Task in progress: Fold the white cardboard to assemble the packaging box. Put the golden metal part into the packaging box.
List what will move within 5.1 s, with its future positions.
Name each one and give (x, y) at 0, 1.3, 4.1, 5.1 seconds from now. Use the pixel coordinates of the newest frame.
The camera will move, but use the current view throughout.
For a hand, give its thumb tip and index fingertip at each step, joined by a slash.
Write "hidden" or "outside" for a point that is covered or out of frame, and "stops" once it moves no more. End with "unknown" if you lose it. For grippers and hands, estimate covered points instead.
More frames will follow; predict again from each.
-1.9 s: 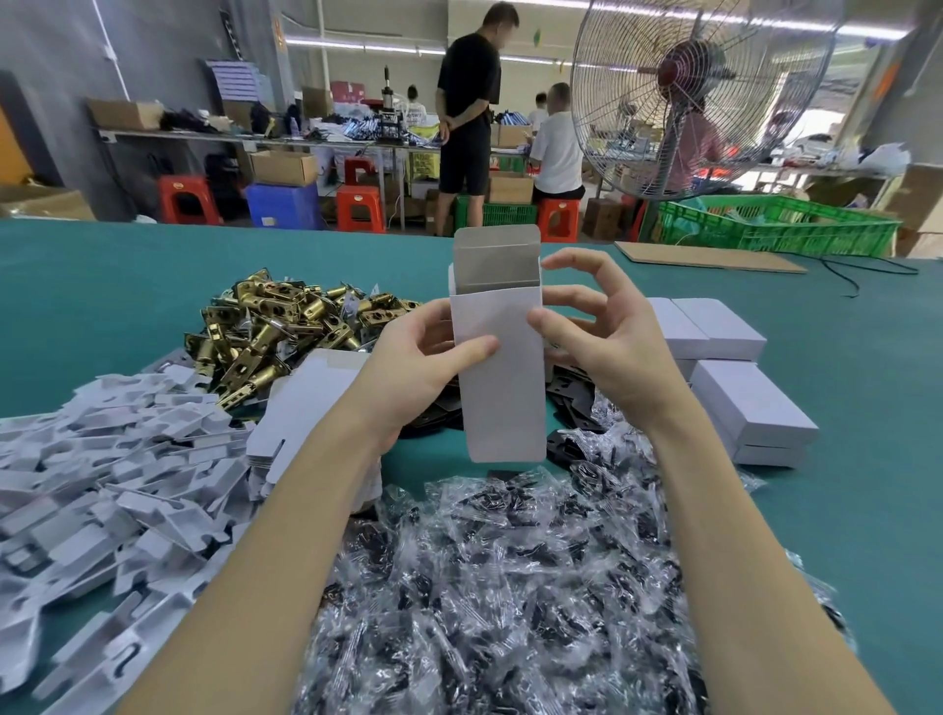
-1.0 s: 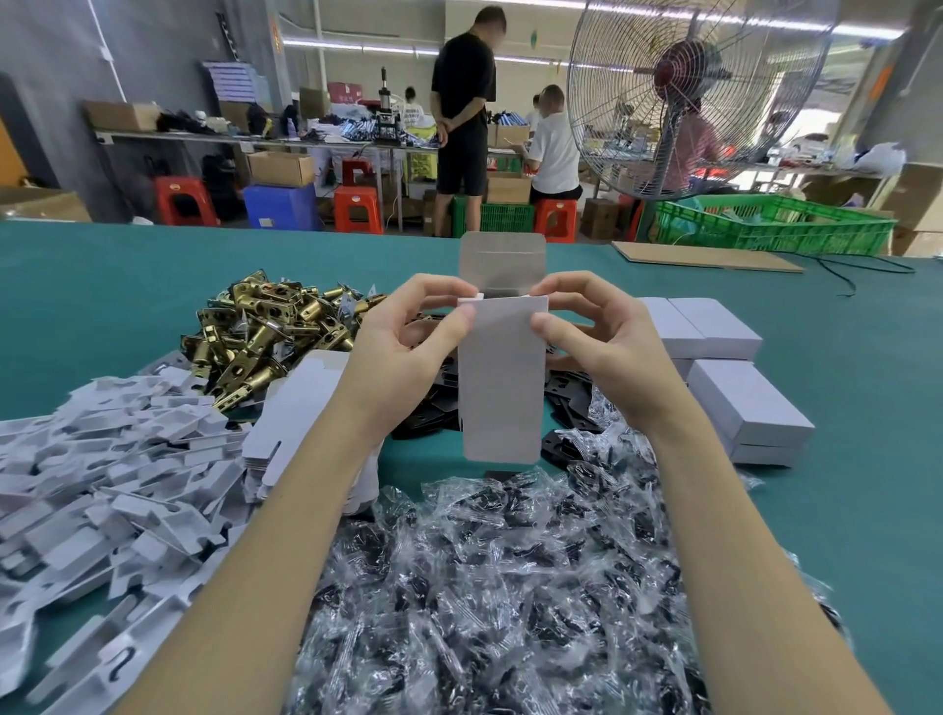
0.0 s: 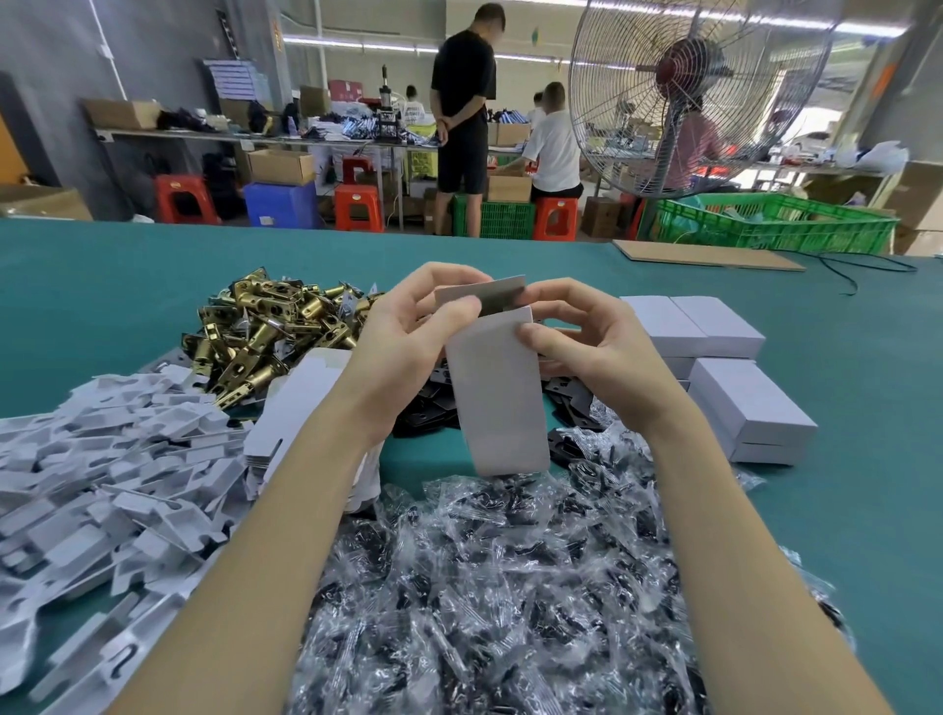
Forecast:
white cardboard box: (498, 377) (546, 381) (503, 398) (521, 405)
golden metal latch: hidden hidden (383, 316) (544, 294)
left hand: (473, 297)/(491, 292) (484, 309)/(499, 292) (493, 409)/(491, 394) (510, 419)/(513, 400)
right hand: (520, 325)/(518, 303) (533, 295)/(525, 286) (414, 298)/(411, 295) (569, 241)/(561, 246)

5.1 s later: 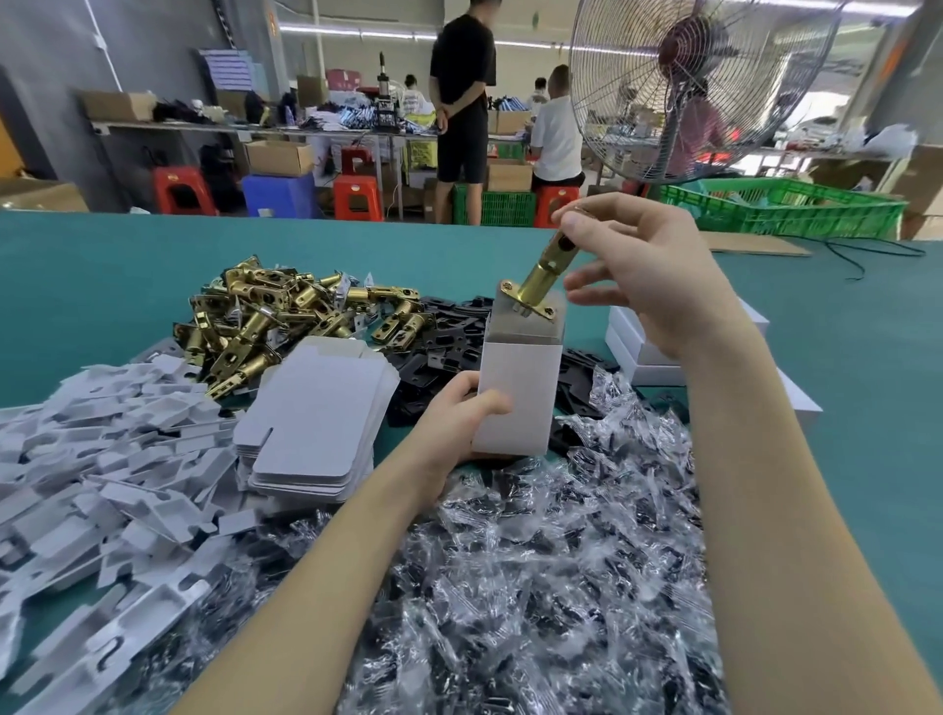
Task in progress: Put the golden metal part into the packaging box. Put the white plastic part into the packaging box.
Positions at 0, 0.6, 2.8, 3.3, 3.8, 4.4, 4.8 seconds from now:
golden metal latch: (541, 276) (528, 301) hidden hidden hidden hidden hidden
white plastic part: hidden hidden hidden (159, 465) (378, 320) (510, 285) (520, 324)
right hand: (566, 220)/(558, 226) (564, 277)/(542, 266) (198, 460)/(191, 461) (197, 425)/(182, 425) (365, 321)/(381, 297) (511, 276)/(509, 268) (537, 313)/(523, 311)

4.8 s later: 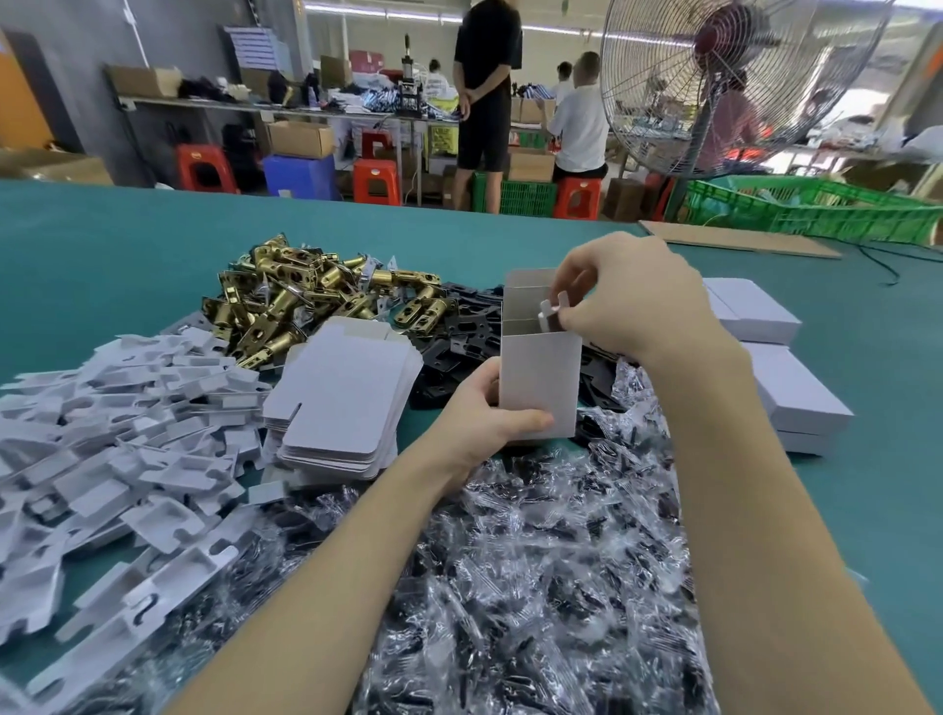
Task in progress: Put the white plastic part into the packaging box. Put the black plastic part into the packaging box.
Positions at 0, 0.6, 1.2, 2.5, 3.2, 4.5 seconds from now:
black plastic plate: hidden hidden (594, 346) (561, 285) hidden hidden
right hand: (569, 302)/(555, 299) (568, 303)/(561, 315) (591, 357)/(580, 346) (572, 263)/(555, 257) (570, 313)/(540, 328) (552, 334)/(527, 338)

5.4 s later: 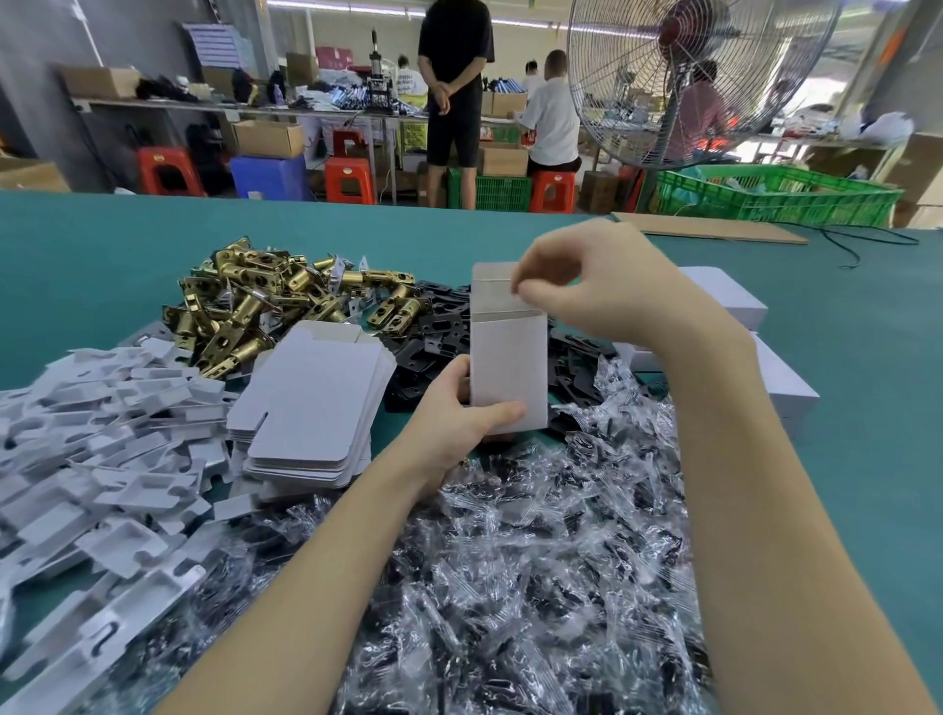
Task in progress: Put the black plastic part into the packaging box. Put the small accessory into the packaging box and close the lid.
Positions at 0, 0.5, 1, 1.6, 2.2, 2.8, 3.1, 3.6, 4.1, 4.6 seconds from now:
white cardboard box: (510, 370) (504, 368) (506, 364) (504, 369) (497, 368) (494, 378) (490, 376) (489, 377) (504, 385) (511, 383)
small clear bag of screws: hidden (601, 421) (607, 265) hidden hidden hidden hidden hidden hidden hidden
left hand: (522, 409)/(504, 363) (521, 409)/(499, 357) (514, 410)/(514, 368) (519, 412)/(507, 362) (513, 403)/(502, 354) (451, 304)/(521, 336) (466, 325)/(494, 340) (456, 309)/(502, 348) (480, 315)/(523, 349) (495, 334)/(514, 353)
right hand: (527, 283)/(508, 294) (588, 421)/(585, 412) (626, 270)/(629, 259) (547, 315)/(508, 323) (535, 292)/(499, 344) (518, 327)/(530, 350) (510, 314)/(478, 303) (502, 288)/(477, 311) (503, 320)/(503, 318) (514, 319)/(499, 305)

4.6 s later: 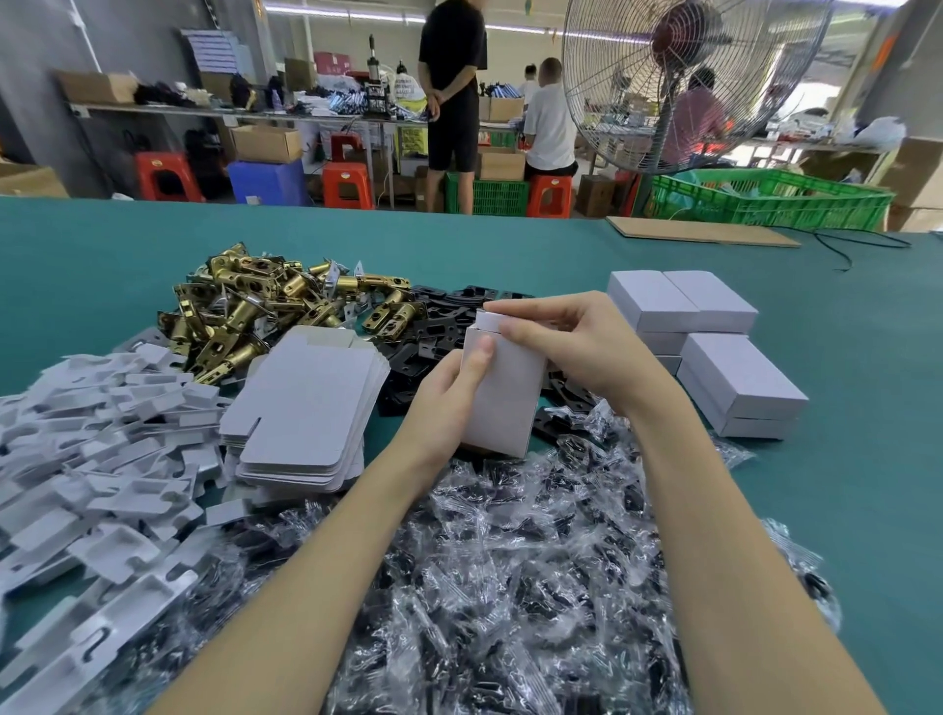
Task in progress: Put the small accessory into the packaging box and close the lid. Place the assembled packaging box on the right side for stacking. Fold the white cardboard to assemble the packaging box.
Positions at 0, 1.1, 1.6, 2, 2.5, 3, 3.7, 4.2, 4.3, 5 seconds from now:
white cardboard box: (502, 388) (477, 341) (539, 324) (704, 321) (739, 337) (751, 351) stops
white cardboard box: (302, 397) (302, 397) (302, 397) (302, 397) (302, 397) (302, 397) (302, 397) (334, 368) (360, 337) (462, 356)
left hand: (486, 339)/(506, 357) (457, 342)/(467, 338) (461, 354)/(468, 359) (468, 368)/(479, 379) (469, 368)/(481, 382) (469, 369)/(481, 382) (452, 373)/(461, 371) (454, 373)/(468, 375) (458, 375)/(463, 379) (411, 315)/(484, 324)
right hand: (505, 324)/(490, 311) (458, 398)/(495, 304) (540, 362)/(562, 319) (691, 346)/(733, 332) (730, 361)/(780, 359) (572, 318)/(571, 305) (399, 336)/(399, 346) (362, 339)/(392, 314) (393, 303)/(417, 273) (498, 322)/(489, 293)

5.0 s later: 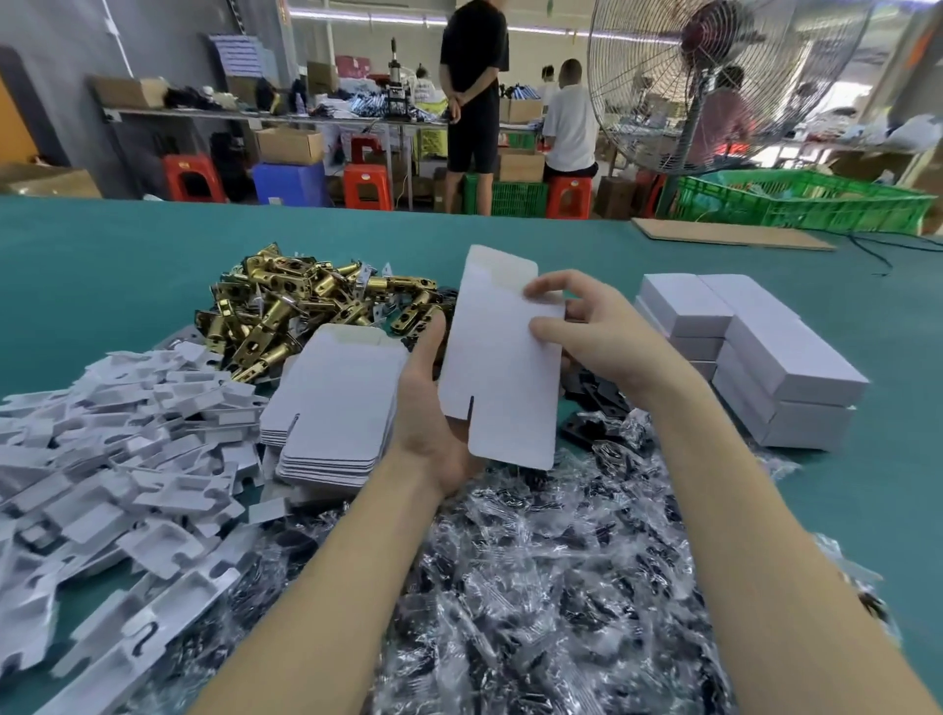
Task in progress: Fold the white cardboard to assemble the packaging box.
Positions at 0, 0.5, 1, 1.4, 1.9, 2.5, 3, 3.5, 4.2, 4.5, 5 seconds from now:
white cardboard box: (502, 358) (501, 351) (518, 346) (529, 331) (529, 336) (525, 341) (533, 353) (535, 358) (532, 360) (541, 359) (564, 347)
left hand: (449, 316)/(521, 326) (489, 324)/(538, 331) (530, 351)/(540, 334) (541, 340)/(541, 312) (538, 334)/(524, 312) (518, 313)/(486, 272) (489, 291)/(493, 283) (516, 281)/(501, 302) (507, 301)/(518, 293) (524, 323)/(528, 285) (515, 305)/(515, 264)
right hand: (535, 325)/(526, 295) (492, 313)/(530, 297) (497, 285)/(528, 314) (505, 272)/(541, 298) (483, 297)/(541, 237) (550, 300)/(551, 273) (552, 315)/(554, 287) (549, 321)/(553, 286) (542, 315)/(556, 291) (549, 297)/(566, 296) (558, 246)/(545, 254)

